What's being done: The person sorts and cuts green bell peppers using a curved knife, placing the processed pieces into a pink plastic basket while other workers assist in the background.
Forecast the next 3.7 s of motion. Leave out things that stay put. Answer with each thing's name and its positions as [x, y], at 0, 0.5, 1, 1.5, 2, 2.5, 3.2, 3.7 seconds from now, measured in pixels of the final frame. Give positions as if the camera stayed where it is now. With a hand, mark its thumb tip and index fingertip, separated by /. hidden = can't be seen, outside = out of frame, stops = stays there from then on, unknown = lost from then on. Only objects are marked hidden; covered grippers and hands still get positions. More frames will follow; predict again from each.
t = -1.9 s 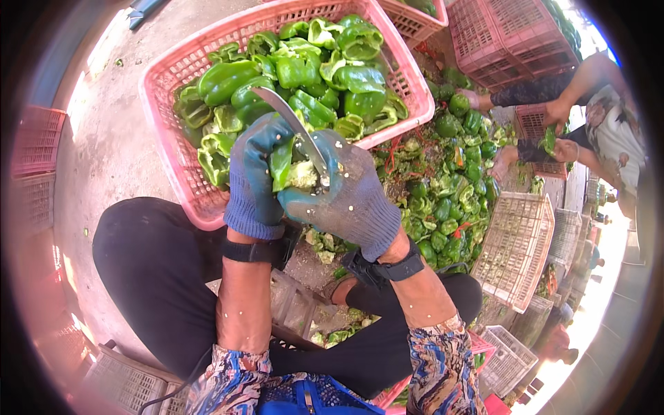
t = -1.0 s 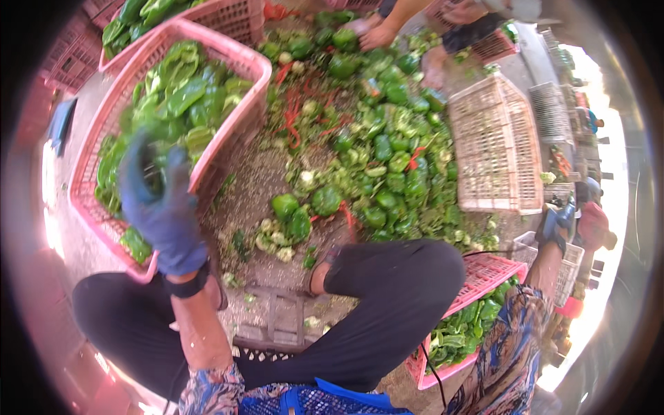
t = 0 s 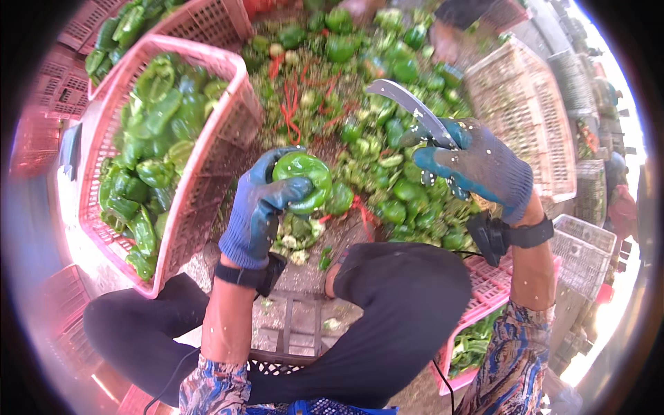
curved knife: [427, 122] [405, 216] [361, 212] [348, 201] [327, 250] [255, 208] [150, 151] [139, 173]
green bell pepper with long stem: [302, 182] [286, 297] [255, 249] [279, 264] [199, 266] [155, 253] [77, 244] [101, 224]
left hand: [302, 184]/[302, 154] [319, 322]/[249, 172] [249, 310]/[255, 229] [288, 335]/[247, 232] [260, 266]/[196, 214] [214, 262]/[163, 234] [122, 250]/[93, 212] [165, 221]/[121, 183]
right hand: [422, 157]/[417, 148] [382, 279]/[345, 253] [322, 257]/[317, 209] [333, 251]/[331, 213] [329, 277]/[315, 237] [277, 261]/[264, 247] [153, 176]/[164, 176] [138, 238]/[152, 201]

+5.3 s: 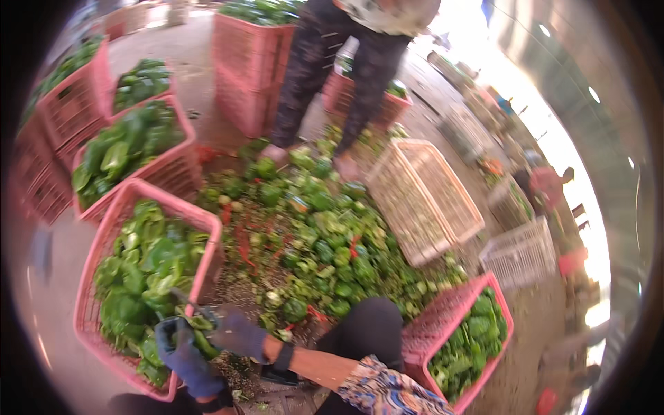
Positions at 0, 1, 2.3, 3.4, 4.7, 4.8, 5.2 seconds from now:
curved knife: [199, 309] [396, 260] [331, 298] [327, 322] [313, 319] [308, 322] [303, 314]
round green bell pepper: [295, 309] [295, 309] [253, 311] [276, 335] [272, 336] [269, 338] [269, 343]
left hand: [179, 321]/[177, 317] [283, 327]/[277, 320] [293, 338]/[235, 275] [294, 361]/[252, 312] [290, 363]/[247, 312] [286, 366]/[246, 315] [288, 357]/[256, 322]
right hand: [208, 337]/[211, 333] [399, 265]/[388, 259] [319, 333]/[308, 312] [309, 353]/[293, 321] [297, 357]/[285, 321] [290, 360]/[281, 316] [285, 334]/[276, 321]

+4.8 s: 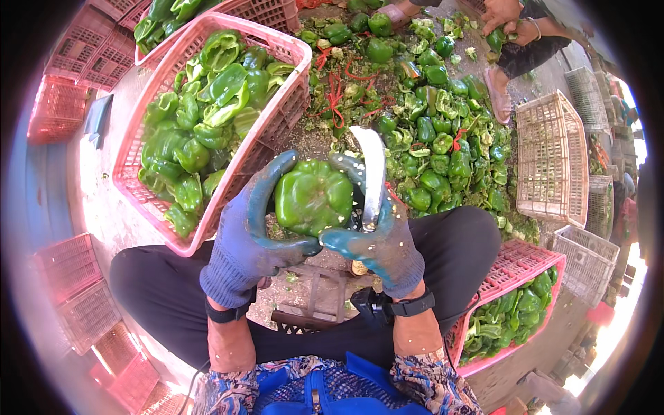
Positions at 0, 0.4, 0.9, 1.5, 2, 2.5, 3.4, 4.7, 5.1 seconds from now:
curved knife: [373, 192] [371, 181] [308, 165] [246, 178] [199, 131] [169, 155] [237, 141] [306, 147] [392, 233]
round green bell pepper: [313, 197] [313, 204] [250, 202] [202, 186] [128, 168] [152, 178] [217, 164] hidden hidden
pale pepper core with green rim: hidden hidden hidden hidden hidden hidden hidden [276, 166] [345, 248]
left hand: [319, 244]/[292, 157] [328, 231]/[306, 172] [250, 232]/[228, 184] [209, 211]/[169, 178] [126, 189]/[111, 165] [134, 182]/[132, 157] [195, 163]/[205, 152] [166, 130]/[153, 140] [196, 144]/[172, 133]
right hand: [328, 237]/[341, 172] [337, 199]/[333, 178] [278, 200]/[275, 172] [259, 208]/[254, 203] [215, 146]/[216, 142] [154, 194]/[152, 173] [219, 188]/[222, 171] [271, 179]/[290, 173] [350, 271]/[364, 230]

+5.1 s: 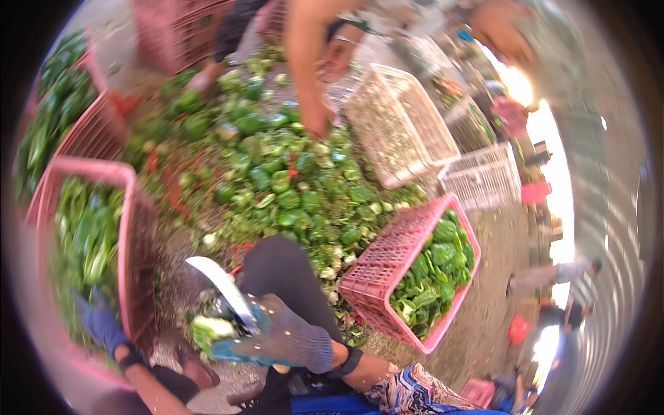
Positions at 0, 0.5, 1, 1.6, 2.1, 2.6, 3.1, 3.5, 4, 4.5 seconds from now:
curved knife: [237, 303] [450, 173] [288, 244] [321, 208] [311, 229] [298, 233] [281, 221] [261, 218] [208, 191] [93, 217]
pale pepper core with green rim: [211, 333] [453, 152] hidden hidden hidden hidden hidden hidden hidden hidden
large split green bell pepper: hidden [292, 220] [292, 220] [292, 220] [282, 232] [269, 241] [239, 244] [228, 246] [185, 246] [124, 283]
left hand: [92, 291]/[72, 289] [84, 291]/[64, 288] [85, 294]/[70, 288] [281, 232]/[272, 221] [277, 242]/[273, 234] [253, 254]/[247, 216] [241, 252]/[232, 241] [230, 261]/[215, 236] [193, 273]/[168, 237] [95, 307]/[108, 277]
right hand: [225, 347]/[216, 313] [434, 190]/[423, 185] [280, 238]/[268, 238] [307, 218]/[310, 220] [293, 240]/[297, 234] [292, 243]/[283, 241] [271, 235]/[266, 235] [249, 246]/[244, 235] [207, 241]/[202, 222] [128, 247]/[117, 248]

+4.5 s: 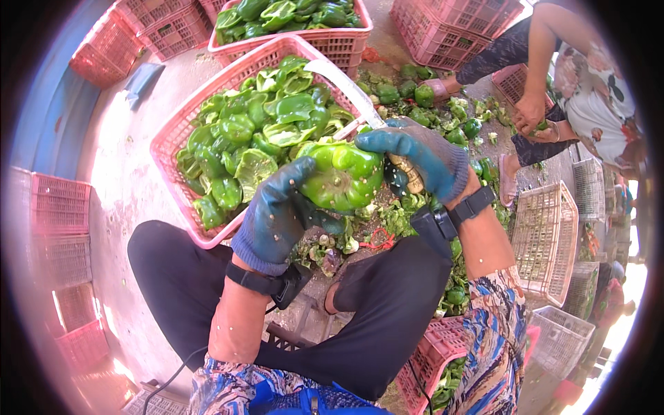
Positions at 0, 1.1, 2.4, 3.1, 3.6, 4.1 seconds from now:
curved knife: [365, 110] [277, 188] [251, 132] [273, 163] [271, 158] hidden
large split green bell pepper: [340, 175] [231, 175] [223, 182] [258, 195] [246, 173] hidden
left hand: [299, 164]/[326, 157] [229, 182]/[225, 171] [203, 181]/[210, 170] [250, 178]/[260, 172] [240, 174]/[239, 167] [228, 168]/[215, 148]
right hand: [380, 159]/[358, 148] [280, 219]/[283, 208] [232, 172]/[236, 160] [256, 199]/[266, 197] [262, 198]/[269, 181] [329, 182]/[322, 177]

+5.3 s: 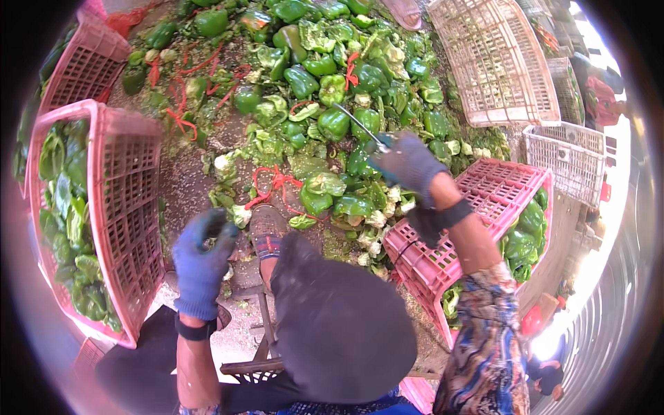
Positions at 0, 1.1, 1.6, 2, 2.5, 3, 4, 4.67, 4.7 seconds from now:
curved knife: [368, 135] [310, 136] [150, 152] [60, 244] [93, 259] [74, 265] [39, 282] [82, 307] [85, 307]
small green bell pepper: [333, 123] [264, 157] [129, 219] [66, 254] [69, 281] [76, 288] [81, 309] [104, 310] [106, 308]
left hand: [224, 228]/[215, 214] [270, 195]/[246, 122] [123, 254]/[128, 207] [44, 277]/[50, 240] [53, 301]/[52, 271] [65, 312]/[66, 282] [72, 324]/[71, 301] [83, 298]/[82, 278] [83, 295]/[84, 276]
right hand: [383, 154]/[385, 158] [284, 177]/[283, 136] [168, 218]/[153, 163] [95, 282]/[45, 222] [117, 279]/[97, 250] [103, 280]/[76, 264] [69, 314]/[58, 295] [110, 333]/[95, 321] [112, 331]/[96, 320]

